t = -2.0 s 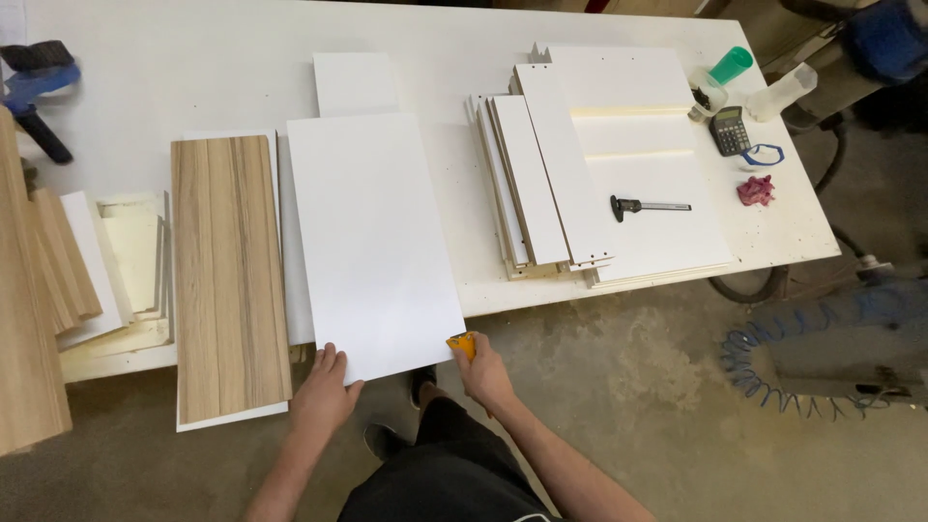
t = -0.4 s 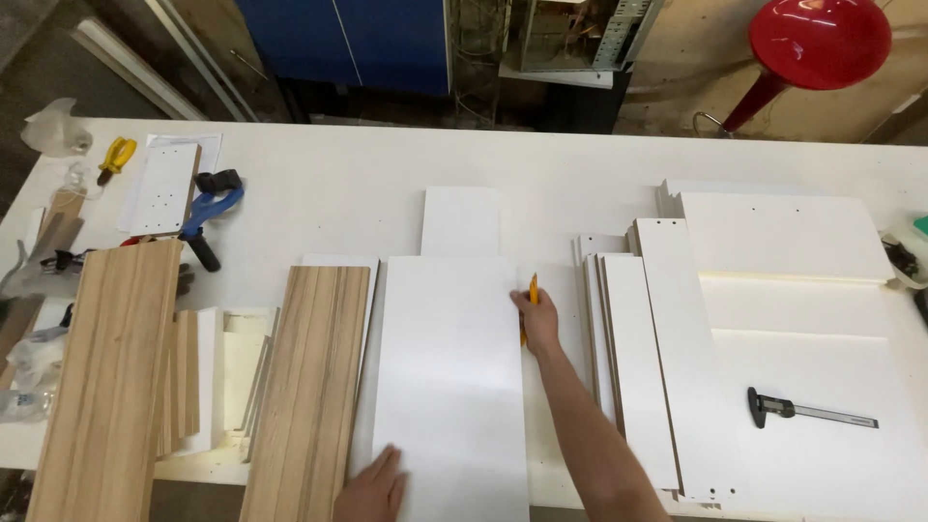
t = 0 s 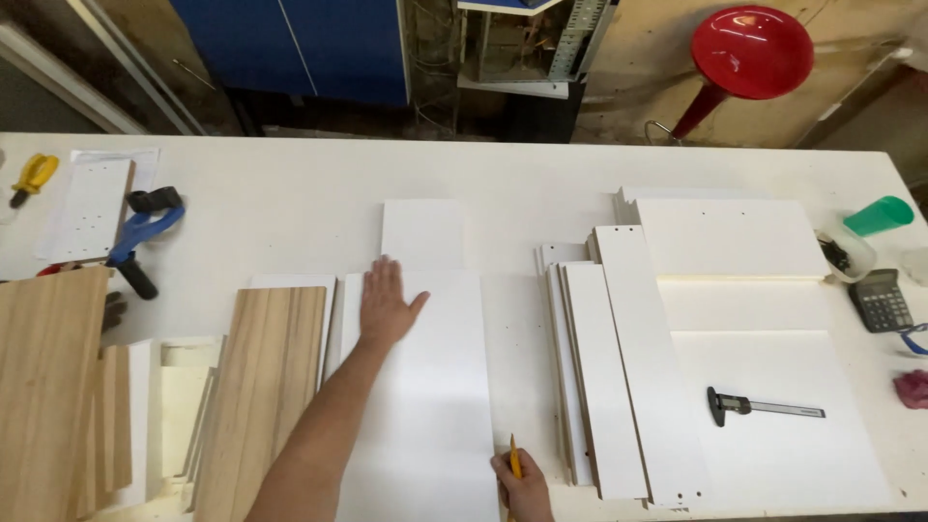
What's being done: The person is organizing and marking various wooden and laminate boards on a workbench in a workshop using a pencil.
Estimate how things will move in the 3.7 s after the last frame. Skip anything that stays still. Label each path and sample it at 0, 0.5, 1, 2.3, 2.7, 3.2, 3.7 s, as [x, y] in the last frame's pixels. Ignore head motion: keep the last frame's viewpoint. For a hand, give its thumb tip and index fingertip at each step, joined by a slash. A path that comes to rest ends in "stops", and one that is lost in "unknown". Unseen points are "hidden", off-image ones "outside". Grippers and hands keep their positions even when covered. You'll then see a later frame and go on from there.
large white laminate board: [418, 394] [408, 406] [403, 436] [418, 427] [408, 403] [419, 417] [419, 422]
orange scraper: [513, 463] [507, 482] outside [744, 475] [754, 473] stops
left hand: [431, 297]/[400, 265] [481, 428]/[471, 381] outside outside outside outside outside
right hand: [494, 456]/[502, 469] [483, 483]/[496, 492] outside [745, 491]/[740, 461] [756, 475]/[768, 485] outside outside

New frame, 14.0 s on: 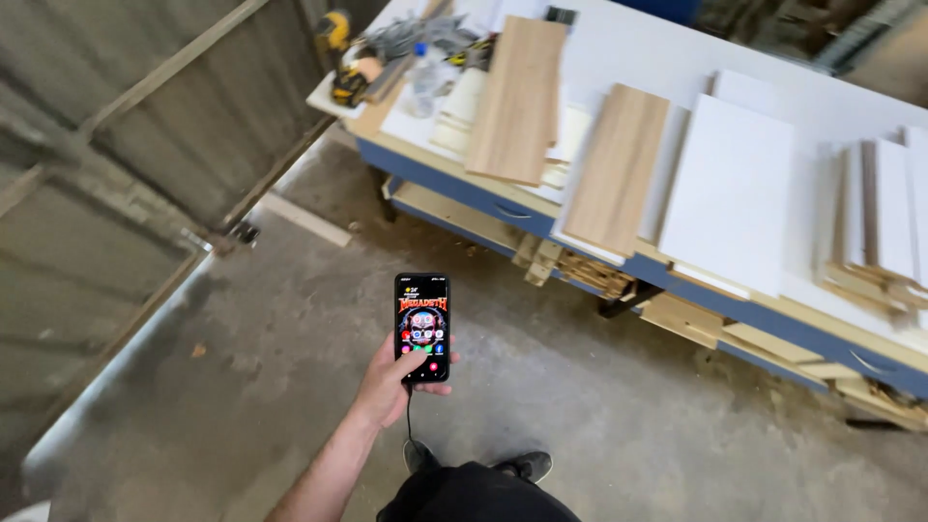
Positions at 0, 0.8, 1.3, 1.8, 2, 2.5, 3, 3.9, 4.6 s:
black smartphone: [422, 328] [750, 335] outside outside outside outside outside outside outside
left hand: [426, 351]/[424, 330] [748, 357]/[750, 340] outside outside outside outside outside outside outside

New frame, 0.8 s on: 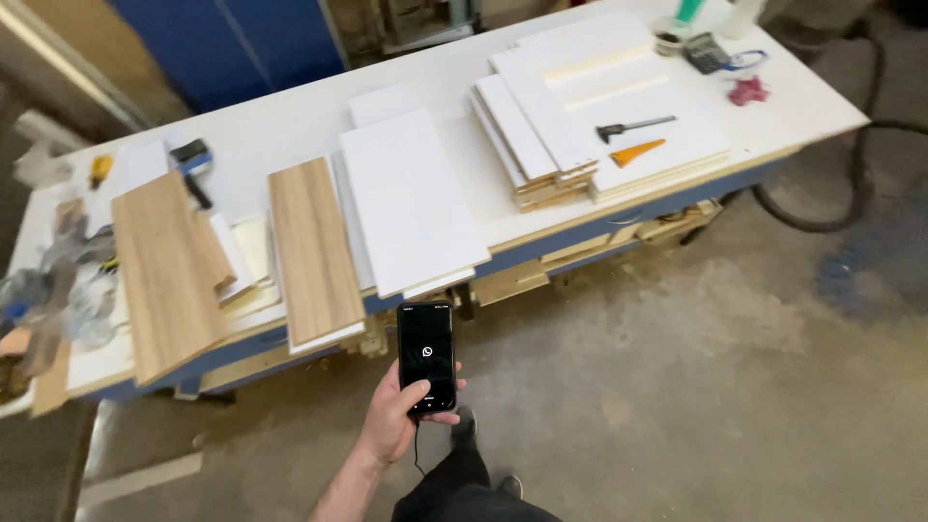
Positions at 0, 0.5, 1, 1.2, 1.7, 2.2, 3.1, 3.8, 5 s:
black smartphone: [426, 357] [597, 253] [680, 220] [697, 217] [738, 222] [795, 204] [652, 267] [619, 310] [644, 303]
left hand: [430, 383]/[436, 355] [590, 264]/[604, 254] [662, 219]/[682, 232] [684, 209]/[703, 228] [723, 214]/[738, 233] [793, 192]/[798, 204] [635, 284]/[640, 264] [610, 325]/[619, 301] [646, 321]/[632, 298]

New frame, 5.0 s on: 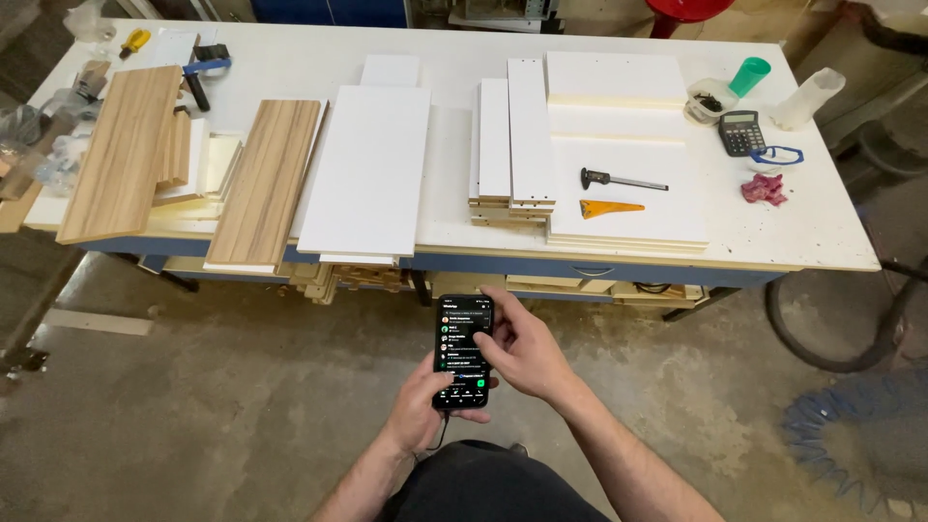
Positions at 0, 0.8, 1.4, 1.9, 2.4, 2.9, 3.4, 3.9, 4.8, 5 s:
black smartphone: [463, 351] [458, 355] [456, 354] [453, 345] [452, 346] [451, 360] [439, 371] [397, 414] [231, 434] [224, 428]
left hand: [455, 368]/[469, 341] [440, 365]/[467, 347] [439, 364]/[466, 344] [433, 366]/[454, 335] [434, 366]/[455, 335] [439, 382]/[455, 355] [436, 405]/[444, 363] [408, 455]/[397, 409] [252, 467]/[243, 419] [236, 465]/[231, 419]
right hand: [480, 334]/[478, 292] [474, 346]/[478, 290] [469, 347]/[475, 290] [468, 383]/[453, 339] [459, 386]/[453, 341] [468, 392]/[456, 349] [463, 399]/[440, 370] [427, 433]/[398, 410] [248, 455]/[236, 428] [247, 458]/[227, 422]

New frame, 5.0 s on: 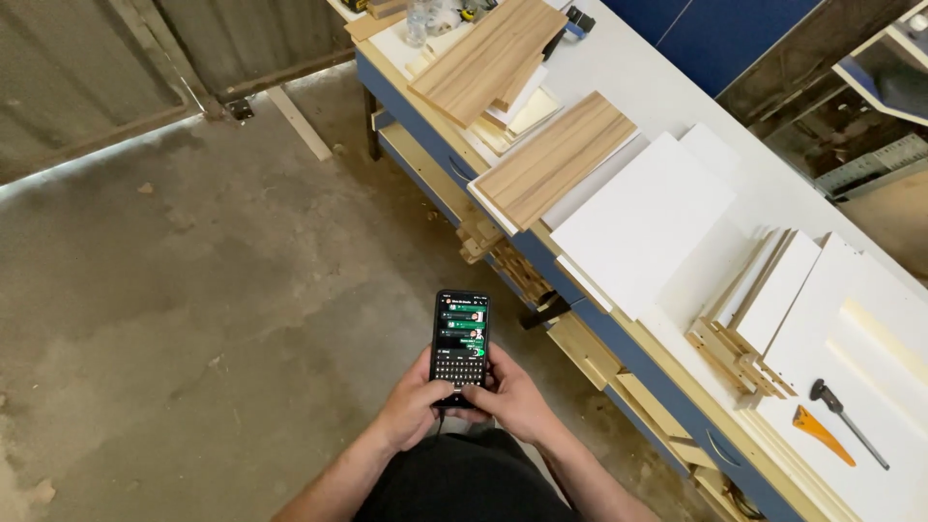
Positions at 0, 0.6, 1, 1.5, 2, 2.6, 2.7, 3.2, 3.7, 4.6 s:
black smartphone: [460, 348] [470, 267] [507, 213] [533, 189] [529, 186] [523, 215] [528, 219] [556, 257] [569, 288] [569, 304]
left hand: [456, 388]/[460, 341] [461, 295]/[474, 266] [507, 240]/[515, 213] [523, 210]/[534, 195] [509, 198]/[533, 194] [494, 219]/[525, 221] [500, 224]/[529, 227] [532, 262]/[559, 262] [544, 287]/[575, 292] [542, 302]/[574, 307]
right hand: [467, 391]/[463, 344] [478, 301]/[473, 269] [523, 242]/[508, 217] [535, 215]/[538, 190] [517, 202]/[529, 190] [513, 219]/[527, 218] [510, 226]/[528, 220] [547, 270]/[554, 261] [551, 303]/[574, 293] [555, 327]/[571, 308]

